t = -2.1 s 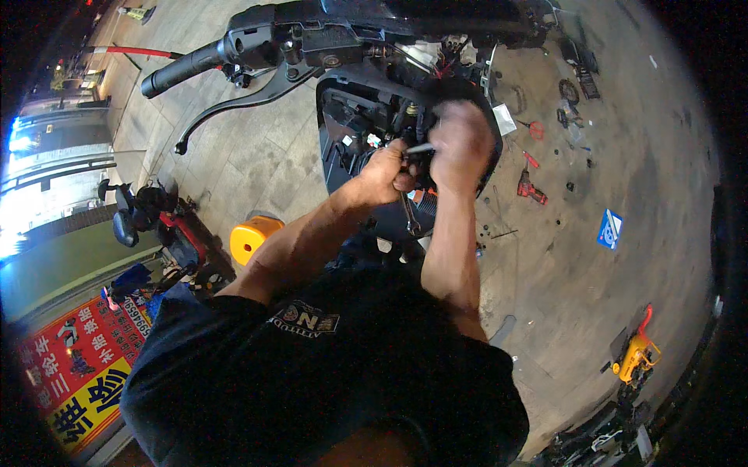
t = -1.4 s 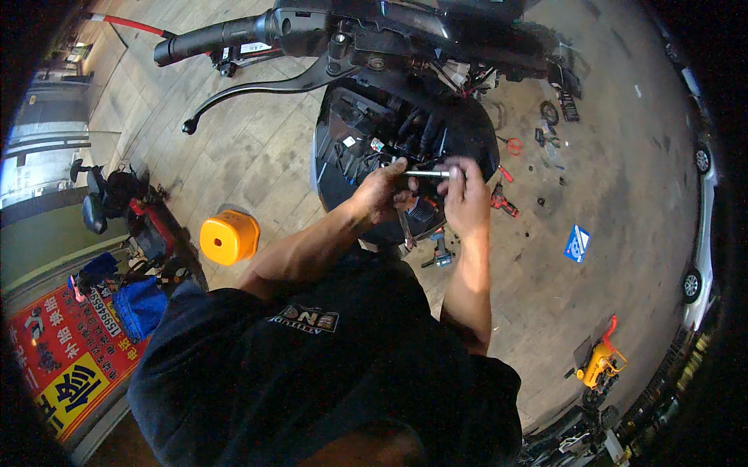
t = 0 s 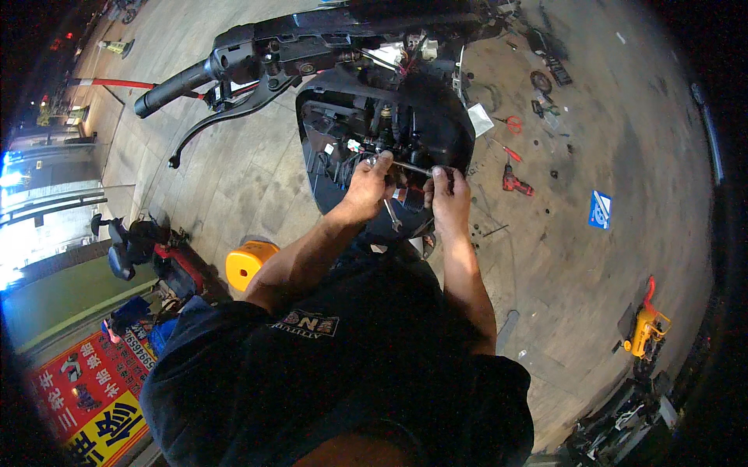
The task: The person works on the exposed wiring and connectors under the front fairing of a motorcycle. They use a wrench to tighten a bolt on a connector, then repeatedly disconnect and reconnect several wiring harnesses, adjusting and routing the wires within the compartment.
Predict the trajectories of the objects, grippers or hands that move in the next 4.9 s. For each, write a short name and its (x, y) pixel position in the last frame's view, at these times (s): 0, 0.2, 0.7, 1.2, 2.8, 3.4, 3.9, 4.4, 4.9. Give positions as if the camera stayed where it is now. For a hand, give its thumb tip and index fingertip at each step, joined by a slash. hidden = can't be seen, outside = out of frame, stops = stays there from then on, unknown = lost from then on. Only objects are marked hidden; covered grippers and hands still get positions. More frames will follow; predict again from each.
L-shaped steel socket wrench: (411, 168) (409, 169) (411, 167) (404, 174) (423, 165) (416, 156) (379, 128) (379, 137) (403, 173)
silver open-ended spanner: (389, 208) (385, 207) (386, 206) (381, 205) hidden (401, 206) (400, 202) (407, 203) (379, 212)
left hand: (390, 153)/(400, 172) (390, 148)/(401, 169) (391, 149)/(400, 169) (386, 155)/(393, 175) (407, 169)/(409, 168) (387, 148)/(403, 166) (387, 148)/(387, 154) (385, 152)/(385, 160) (375, 154)/(388, 171)
right hand: (435, 169)/(433, 172) (434, 173)/(431, 177) (433, 174)/(433, 179) (424, 185)/(425, 183) (449, 162)/(444, 167) (440, 147)/(444, 147) (357, 107)/(374, 101) (354, 115)/(371, 117) (433, 180)/(429, 178)

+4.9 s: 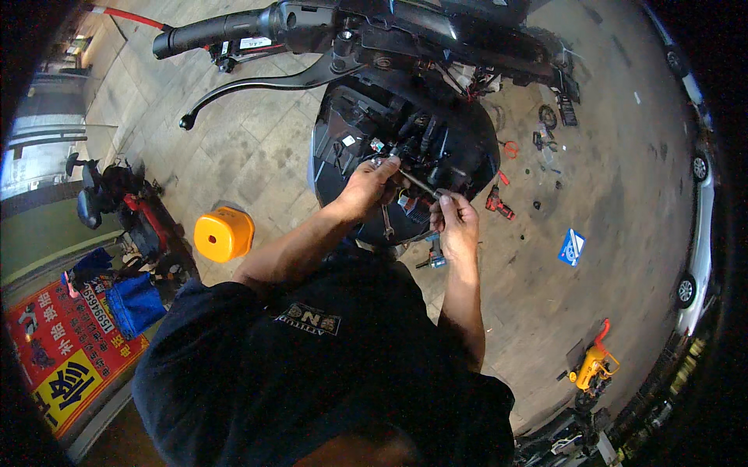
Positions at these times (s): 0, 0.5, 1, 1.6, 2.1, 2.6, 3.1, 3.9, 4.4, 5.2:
L-shaped steel socket wrench: (417, 182) (420, 184) (413, 148) (398, 149) (421, 184) (427, 180) (425, 181) (421, 182) (418, 185) (427, 176)
silver open-ended spanner: (386, 216) (385, 211) (410, 214) (398, 221) (387, 214) (394, 214) (401, 207) (386, 210) (386, 210) (395, 213)
left hand: (396, 157)/(404, 177) (407, 155)/(409, 174) (399, 150)/(411, 163) (389, 158)/(402, 169) (407, 154)/(408, 175) (405, 156)/(411, 179) (391, 146)/(401, 153) (406, 156)/(408, 170) (404, 155)/(406, 173) (404, 159)/(407, 177)
right hand: (443, 195)/(438, 192) (439, 201)/(437, 201) (430, 131)/(439, 124) (401, 145)/(407, 134) (442, 202)/(438, 202) (450, 190)/(451, 188) (360, 127)/(374, 113) (444, 200)/(440, 199) (435, 204)/(436, 202) (453, 185)/(453, 182)

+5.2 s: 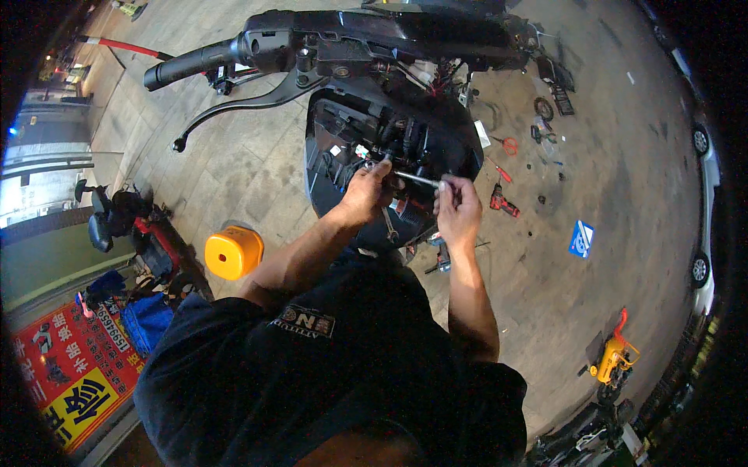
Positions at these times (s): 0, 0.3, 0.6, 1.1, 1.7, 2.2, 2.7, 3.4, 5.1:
L-shaped steel socket wrench: (415, 177) (418, 179) (417, 175) hidden hidden (376, 237) (362, 276) (395, 211) (387, 205)
silver open-ended spanner: (387, 217) (386, 216) (385, 214) (398, 210) hidden hidden hidden (351, 227) (352, 216)
left hand: (391, 163)/(396, 181) (388, 156)/(396, 172) (388, 154)/(397, 170) (378, 149)/(391, 158) (375, 174)/(389, 179) (381, 211)/(385, 220) (357, 260)/(358, 262) (400, 182)/(404, 198) (403, 182)/(405, 196)
right hand: (442, 184)/(442, 181) (443, 182)/(443, 181) (441, 178)/(442, 176) (354, 128)/(351, 110) (336, 147)/(337, 144) (383, 259)/(402, 244) (362, 289)/(369, 300) (382, 230)/(390, 233) (375, 215)/(381, 222)

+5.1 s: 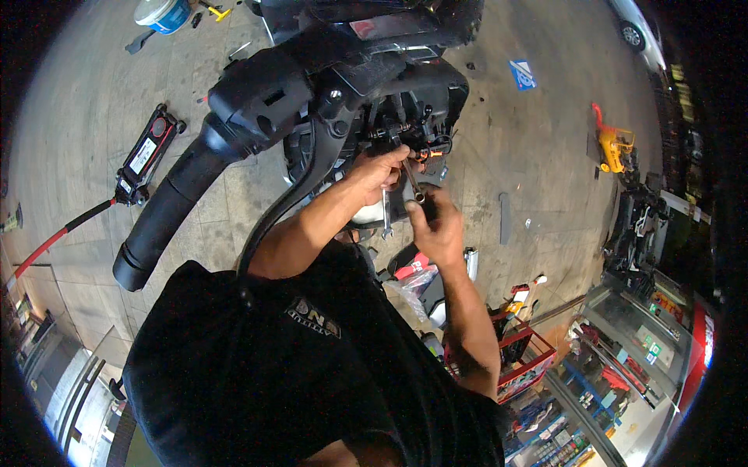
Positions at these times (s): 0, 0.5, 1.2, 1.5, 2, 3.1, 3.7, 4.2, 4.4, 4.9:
right hand: (419, 195)/(419, 195) (416, 201)/(424, 192) (426, 192)/(420, 196) (418, 203)/(425, 189) (422, 205)/(406, 198) (434, 204)/(406, 205) (415, 211)/(417, 196) (418, 202)/(419, 204) (411, 208)/(419, 203) (412, 202)/(415, 199)

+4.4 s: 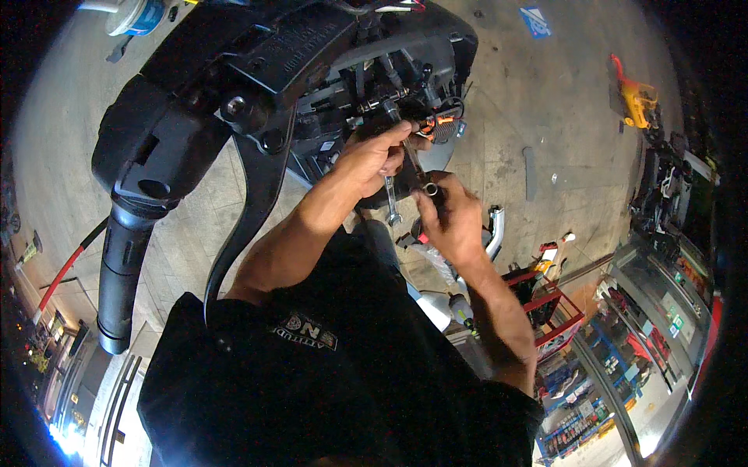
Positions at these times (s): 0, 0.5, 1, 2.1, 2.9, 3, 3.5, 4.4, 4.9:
L-shaped steel socket wrench: (416, 163) (419, 158) (418, 156) (417, 160) (396, 151) (407, 154) (411, 155) (416, 161) (420, 160)
left hand: (406, 125)/(421, 129) (405, 122)/(415, 126) (405, 123)/(414, 124) (403, 124)/(412, 127) (389, 120)/(398, 121) (390, 119)/(399, 122) (400, 121)/(406, 124) (404, 122)/(413, 126) (404, 122)/(413, 129)
right hand: (419, 191)/(429, 183) (420, 181)/(424, 177) (438, 175)/(416, 186) (431, 181)/(406, 181) (410, 171)/(411, 175) (409, 183)/(421, 174) (411, 182)/(418, 163) (441, 177)/(409, 186) (437, 180)/(410, 185)

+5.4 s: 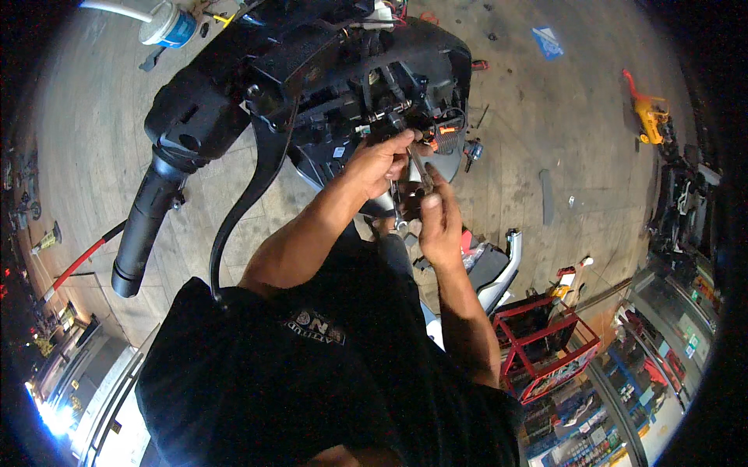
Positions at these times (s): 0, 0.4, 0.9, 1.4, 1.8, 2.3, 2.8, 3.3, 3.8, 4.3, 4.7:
L-shaped steel socket wrench: (420, 166) (419, 165) (418, 170) (418, 169) (415, 165) (418, 166) (411, 173) (415, 182) (424, 202) (435, 213) (452, 237)
silver open-ended spanner: (395, 201) (394, 197) (400, 199) (396, 204) (403, 203) (405, 206) (401, 207) (402, 211) (403, 229) (423, 244) hidden
small black metal part: hidden hidden hidden hidden hidden hidden (442, 187) (428, 137) (429, 142) (459, 202) (447, 239)
left hand: (409, 133)/(417, 138) (404, 127)/(412, 132) (404, 130)/(416, 134) (404, 132)/(415, 134) (405, 132)/(417, 136) (406, 135)/(419, 136) (405, 138)/(417, 144) (408, 145)/(416, 152) (425, 174)/(428, 178) (441, 226)/(444, 223) (456, 240)/(453, 242)
right hand: (429, 185)/(416, 173) (432, 184)/(434, 173) (429, 192)/(420, 193) (427, 195)/(425, 187) (428, 189)/(423, 187) (423, 194)/(429, 180) (451, 189)/(444, 179) (430, 131)/(432, 125) (411, 139)/(416, 139) (464, 210)/(455, 203) (444, 245)/(442, 241)

